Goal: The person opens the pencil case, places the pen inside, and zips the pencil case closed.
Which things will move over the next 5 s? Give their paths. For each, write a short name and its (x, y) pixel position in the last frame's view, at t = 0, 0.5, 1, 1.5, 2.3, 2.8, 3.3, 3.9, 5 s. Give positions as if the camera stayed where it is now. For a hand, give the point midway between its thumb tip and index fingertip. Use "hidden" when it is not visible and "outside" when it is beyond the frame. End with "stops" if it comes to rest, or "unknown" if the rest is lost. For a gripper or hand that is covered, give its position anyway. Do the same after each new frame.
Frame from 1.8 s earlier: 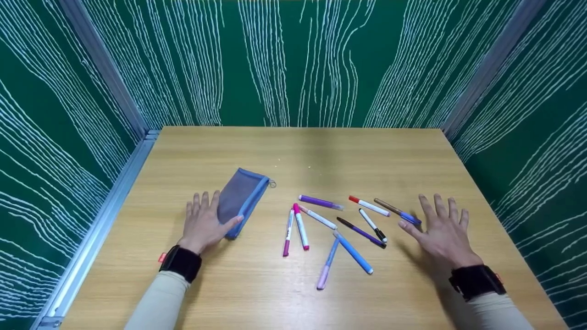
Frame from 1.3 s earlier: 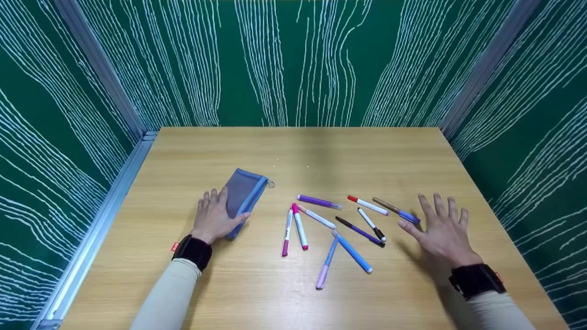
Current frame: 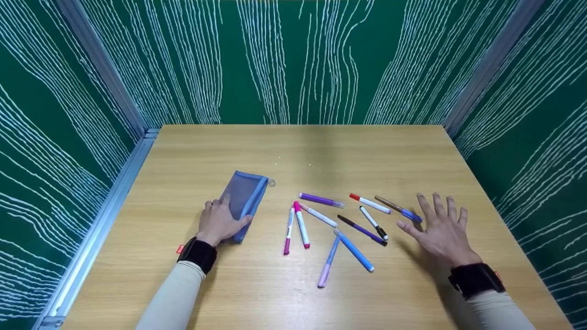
blue mesh pencil case: (239, 206) (240, 210) (243, 216) (247, 222) (256, 230) stops
left hand: (251, 203) (252, 210) (256, 215) (262, 220) (268, 233) (270, 238) stops

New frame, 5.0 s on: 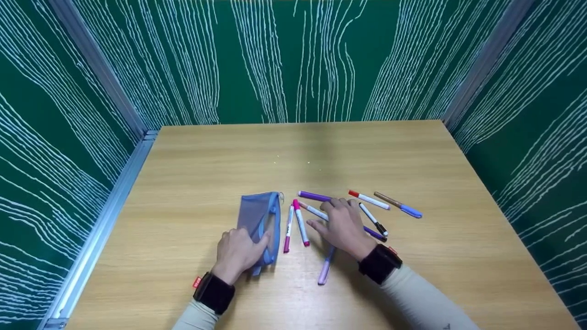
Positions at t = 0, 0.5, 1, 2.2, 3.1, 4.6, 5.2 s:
slim white marker with magenta cap: (289, 229) (289, 229) (289, 229) (289, 224) (280, 221) (244, 221) (244, 219)
right hand: (326, 214) (311, 222) (302, 226) (304, 225) (296, 232) (270, 230) (283, 216)

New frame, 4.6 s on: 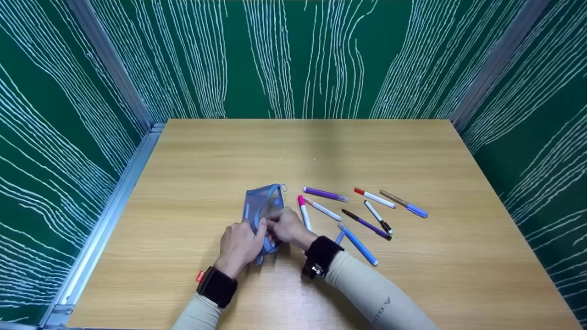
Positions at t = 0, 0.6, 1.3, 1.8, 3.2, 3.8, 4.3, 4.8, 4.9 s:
right hand: (275, 225) (288, 211) (299, 207) (306, 209) (314, 215) (317, 219) (312, 221) (306, 221) (304, 222)

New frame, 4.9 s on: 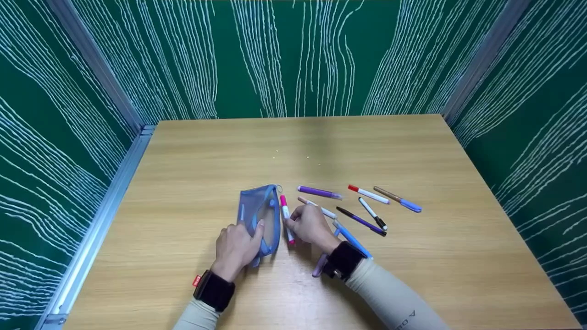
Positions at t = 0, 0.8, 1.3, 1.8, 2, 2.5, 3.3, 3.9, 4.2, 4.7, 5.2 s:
white marker with bright pink cap: (287, 221) (273, 223) (263, 218) (254, 219) (249, 218) stops
right hand: (299, 221) (283, 221) (274, 224) (271, 224) (271, 222) (274, 217) (290, 215) (305, 214) (320, 222) (338, 238) (338, 243)

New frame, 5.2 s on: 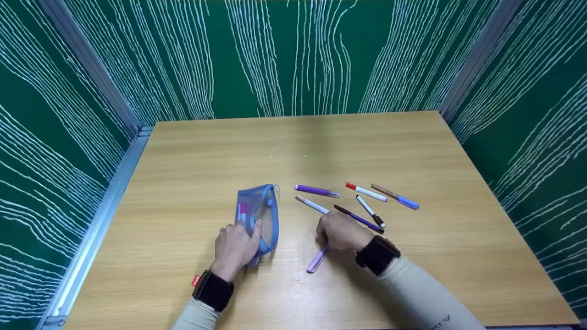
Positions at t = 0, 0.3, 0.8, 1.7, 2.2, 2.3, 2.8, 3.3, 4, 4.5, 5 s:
blue pen with lilac cap: (321, 255) (318, 248) (311, 235) (302, 222) (295, 219) (293, 218) (284, 215) (271, 221) (253, 220) stops
right hand: (336, 241) (332, 240) (326, 234) (314, 225) (307, 222) (305, 221) (295, 217) (282, 223) (270, 225) (271, 224) (277, 222)

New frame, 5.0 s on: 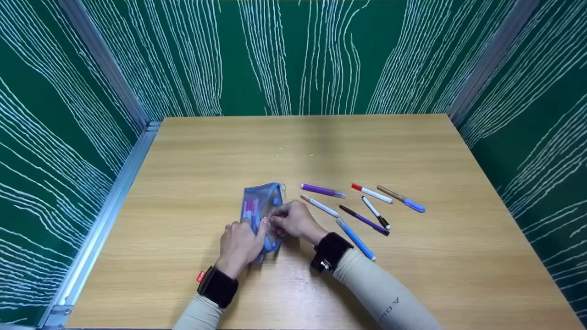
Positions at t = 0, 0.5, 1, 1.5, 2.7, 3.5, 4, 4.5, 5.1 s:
white marker with peach cap: (320, 206) (320, 206) (320, 206) (320, 206) (316, 202) (309, 202) (299, 205) (288, 212) (276, 218)
right hand: (282, 220) (291, 217) (302, 213) (315, 207) (340, 206) (324, 206) (312, 210) (301, 213) (288, 220)

